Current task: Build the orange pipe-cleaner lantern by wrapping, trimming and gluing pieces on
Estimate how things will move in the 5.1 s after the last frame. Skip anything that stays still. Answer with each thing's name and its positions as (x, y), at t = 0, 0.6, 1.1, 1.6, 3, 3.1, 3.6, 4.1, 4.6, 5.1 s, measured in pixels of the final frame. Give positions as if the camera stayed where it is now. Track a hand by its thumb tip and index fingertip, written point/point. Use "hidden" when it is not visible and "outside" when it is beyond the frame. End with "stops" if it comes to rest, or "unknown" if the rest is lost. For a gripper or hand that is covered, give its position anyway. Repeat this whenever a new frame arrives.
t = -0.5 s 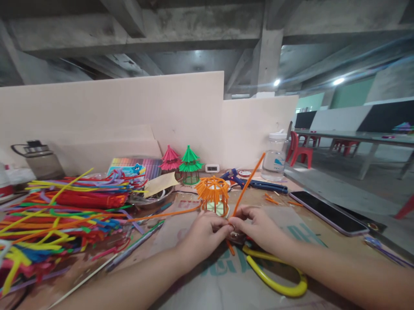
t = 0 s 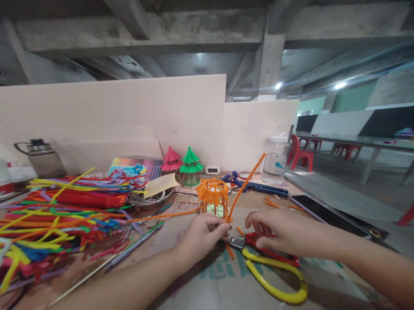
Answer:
scissors with red and yellow handles: (260, 254) (253, 248) (245, 231) (271, 221) (272, 223) stops
long orange pipe cleaner: (245, 185) (244, 186) (245, 185) (236, 178) (239, 179) stops
left hand: (231, 225)/(231, 238) (231, 225)/(231, 239) (231, 225)/(230, 238) (228, 221)/(227, 235) (230, 224)/(234, 229) stops
right hand: (258, 244)/(249, 233) (261, 253)/(237, 236) (246, 233)/(231, 221) (262, 227)/(254, 218) (265, 235)/(262, 228) (264, 235)/(262, 229) (266, 238)/(261, 229) (269, 238)/(261, 227) stops

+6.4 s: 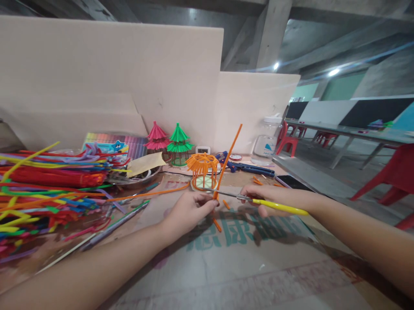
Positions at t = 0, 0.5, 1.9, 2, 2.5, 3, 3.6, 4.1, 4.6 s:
scissors with red and yellow handles: (259, 201) (259, 202) (238, 221) stops
long orange pipe cleaner: (227, 159) (224, 158) (206, 167) (206, 165) (236, 175) (229, 171) (233, 173) (230, 174) (219, 166)
left hand: (218, 202)/(220, 207) (218, 202)/(221, 208) (211, 195)/(213, 204) (211, 195)/(213, 205) (215, 199)/(216, 209) (216, 203)/(216, 212) (215, 202)/(220, 211) (219, 208)/(221, 213) (214, 194)/(213, 204)
right hand: (254, 214)/(245, 204) (251, 216)/(247, 206) (219, 181)/(222, 186) (216, 183)/(219, 186) (213, 197)/(216, 204) (216, 199)/(217, 202) (214, 196)/(221, 199) (215, 196)/(219, 199) (216, 218)/(217, 216)

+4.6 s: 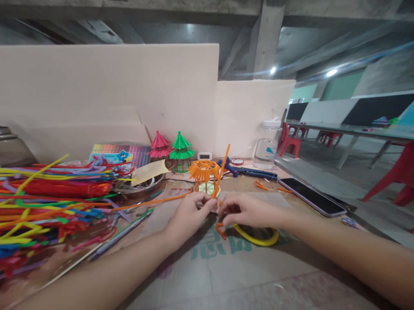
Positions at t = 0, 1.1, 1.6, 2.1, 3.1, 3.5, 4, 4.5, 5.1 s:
long orange pipe cleaner: (221, 171) (231, 181) (225, 179) (228, 179) (229, 177) (227, 176) (224, 176) (228, 183) (232, 180)
left hand: (218, 200)/(217, 210) (220, 210)/(218, 218) (222, 208)/(223, 219) (222, 207)/(221, 220) (222, 210)/(221, 222) (224, 211)/(222, 224) (224, 212)/(222, 224) (227, 222)/(220, 222) (227, 218)/(224, 226)
right hand: (221, 225)/(221, 222) (218, 205)/(217, 206) (219, 200)/(221, 205) (219, 203)/(223, 206) (219, 203)/(224, 208) (219, 203)/(223, 208) (218, 205)/(220, 208) (219, 203)/(223, 207) (220, 202)/(224, 205)

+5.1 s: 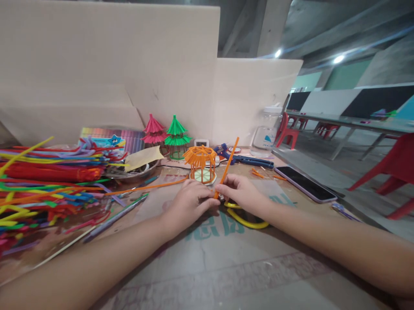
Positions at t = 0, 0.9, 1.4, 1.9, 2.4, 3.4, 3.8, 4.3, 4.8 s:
scissors with red and yellow handles: (236, 211) (235, 205) (238, 203) (261, 184) (260, 192) (258, 195) stops
long orange pipe cleaner: (227, 167) (223, 162) (227, 160) (211, 156) (215, 157) (219, 159) stops
left hand: (220, 203)/(217, 210) (216, 195)/(215, 207) (216, 196)/(215, 204) (213, 189)/(211, 201) (213, 193)/(216, 199) stops
right hand: (214, 188)/(218, 191) (236, 203)/(229, 192) (243, 207)/(223, 193) (257, 196)/(248, 186) (256, 204)/(246, 195) (257, 205)/(246, 200) (257, 204)/(245, 197) (254, 206)/(244, 197) (255, 199)/(246, 200)

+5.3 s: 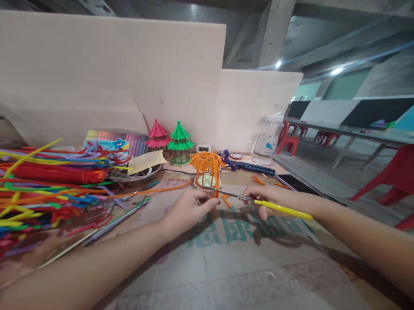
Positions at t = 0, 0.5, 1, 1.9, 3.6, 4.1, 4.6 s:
scissors with red and yellow handles: (260, 202) (249, 212) (237, 217) stops
long orange pipe cleaner: (215, 169) (215, 169) (220, 173) (230, 180) (220, 172) (221, 176) (218, 173)
left hand: (219, 200)/(217, 210) (215, 194)/(213, 199) (212, 196)/(212, 203) (212, 191)/(210, 197) (220, 200)/(219, 207) (221, 201)/(221, 206) (218, 198)/(218, 206)
right hand: (256, 208)/(248, 209) (243, 218)/(234, 205) (233, 198)/(228, 201) (223, 185)/(228, 188) unknown

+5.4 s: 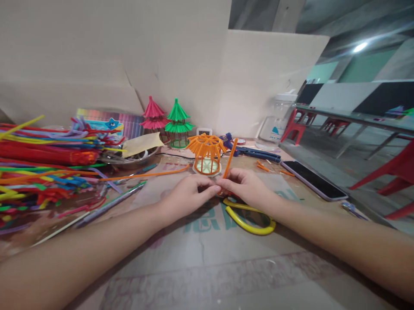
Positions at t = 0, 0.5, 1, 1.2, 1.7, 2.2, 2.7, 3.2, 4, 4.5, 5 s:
long orange pipe cleaner: (230, 161) (220, 158) (229, 161) (227, 160) (223, 159) (222, 160) (219, 161) (222, 160) (228, 159) stops

